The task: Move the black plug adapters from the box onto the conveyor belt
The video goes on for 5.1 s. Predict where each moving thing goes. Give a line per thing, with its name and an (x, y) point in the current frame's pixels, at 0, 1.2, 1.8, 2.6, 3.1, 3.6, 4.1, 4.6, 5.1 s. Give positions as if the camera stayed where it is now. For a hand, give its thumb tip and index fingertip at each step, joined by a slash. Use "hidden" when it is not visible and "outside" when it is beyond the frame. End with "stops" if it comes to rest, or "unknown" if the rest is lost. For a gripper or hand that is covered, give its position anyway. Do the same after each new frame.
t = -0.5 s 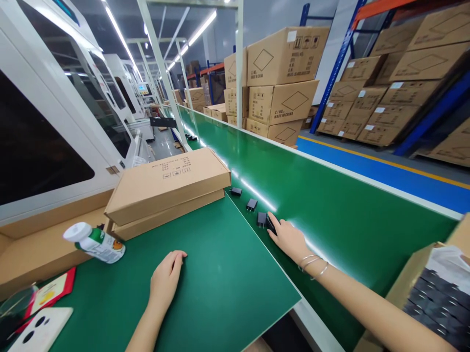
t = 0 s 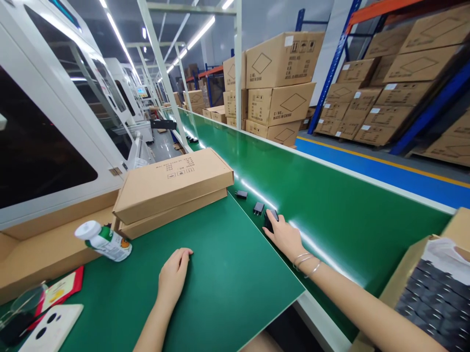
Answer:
bunch of black plug adapters: (270, 221) (252, 282) (411, 341) outside outside outside outside hidden hidden
pair of black plug adapters: (250, 201) (250, 201) (250, 201) (250, 201) (250, 201) (303, 237) (295, 237) (416, 267) outside
white liner sheet: (448, 258) (448, 258) (448, 258) (448, 258) (448, 258) (448, 258) (448, 258) (448, 258) (449, 272)
left hand: (186, 252)/(193, 260) (234, 291)/(237, 264) (244, 255)/(252, 259) (292, 250)/(295, 232) (307, 259)/(311, 242) (292, 245)/(291, 232) (277, 242)/(287, 241) (369, 281)/(372, 263) (468, 345)/(455, 304)
right hand: (265, 229)/(267, 212) (246, 298)/(239, 257) (328, 269)/(317, 288) (426, 312)/(403, 321) (423, 311)/(404, 324) unknown

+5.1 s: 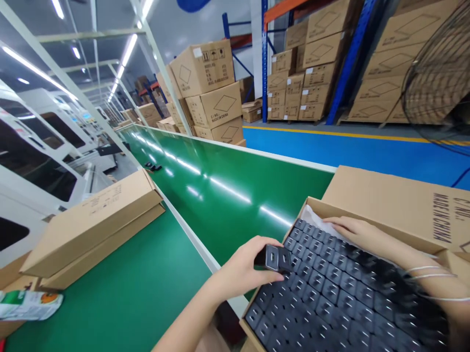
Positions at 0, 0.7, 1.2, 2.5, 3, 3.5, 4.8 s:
pair of black plug adapters: (276, 258) (327, 212) (316, 201) (341, 205) (334, 200) (327, 213) hidden
white liner sheet: (323, 224) (349, 239) (345, 234) (353, 233) (351, 232) hidden (338, 233)
left hand: (283, 283)/(283, 255) (326, 217)/(332, 210) (318, 205)/(325, 199) (346, 204)/(345, 203) (338, 194)/(334, 198) (322, 217)/(333, 212) (318, 216)/(318, 221)
right hand: (334, 226)/(325, 225) (326, 232)/(310, 228) (325, 224)/(327, 239) (340, 221)/(323, 220) (337, 225)/(330, 238) unknown

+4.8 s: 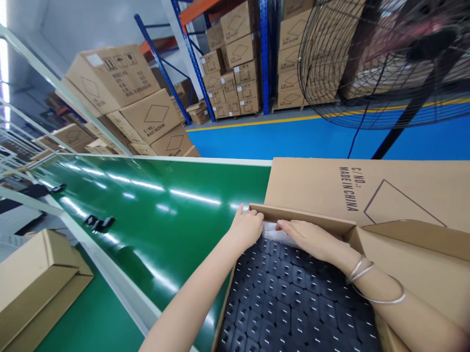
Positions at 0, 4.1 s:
left hand: (263, 223)/(265, 227) (116, 311)/(129, 298)

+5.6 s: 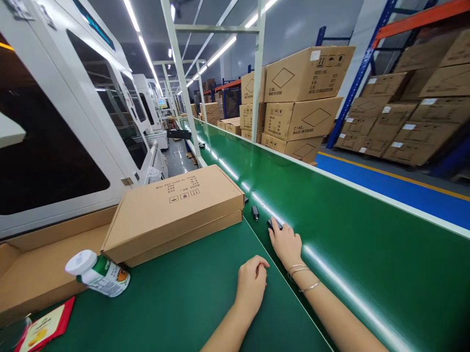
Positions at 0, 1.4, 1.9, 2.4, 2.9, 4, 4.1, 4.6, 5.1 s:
bunch of black plug adapters: (274, 225) (272, 224) (272, 323) (264, 323) (276, 331) (280, 331) (274, 331) outside outside
left hand: (261, 268)/(270, 273) (261, 266)/(268, 272) (240, 250)/(248, 255) (243, 250)/(250, 260) (246, 250)/(255, 263) (246, 250)/(254, 261) (246, 250)/(254, 261) (245, 251)/(250, 258) (245, 252)/(251, 259)
right hand: (271, 232)/(272, 219) (270, 233)/(273, 215) (296, 338)/(261, 316) (273, 334)/(258, 296) (265, 234)/(257, 233) outside/(278, 316) outside/(268, 312) (241, 350)/(252, 306) outside

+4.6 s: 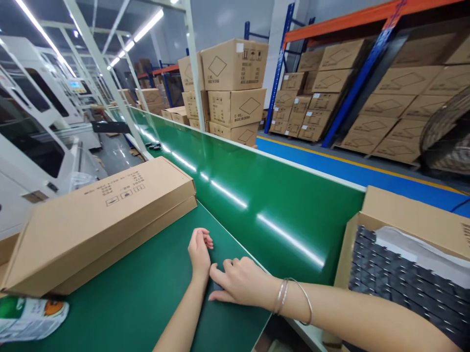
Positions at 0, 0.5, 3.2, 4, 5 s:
bunch of black plug adapters: (259, 297) (299, 321) (414, 249) hidden (378, 249)
left hand: (202, 231)/(207, 235) (202, 232)/(208, 236) (379, 244)/(383, 251) (384, 236)/(380, 239) (325, 216)/(326, 220)
right hand: (208, 309)/(214, 273) (279, 271)/(268, 306) (417, 248)/(417, 247) (394, 245)/(377, 245) (467, 259)/(442, 257)

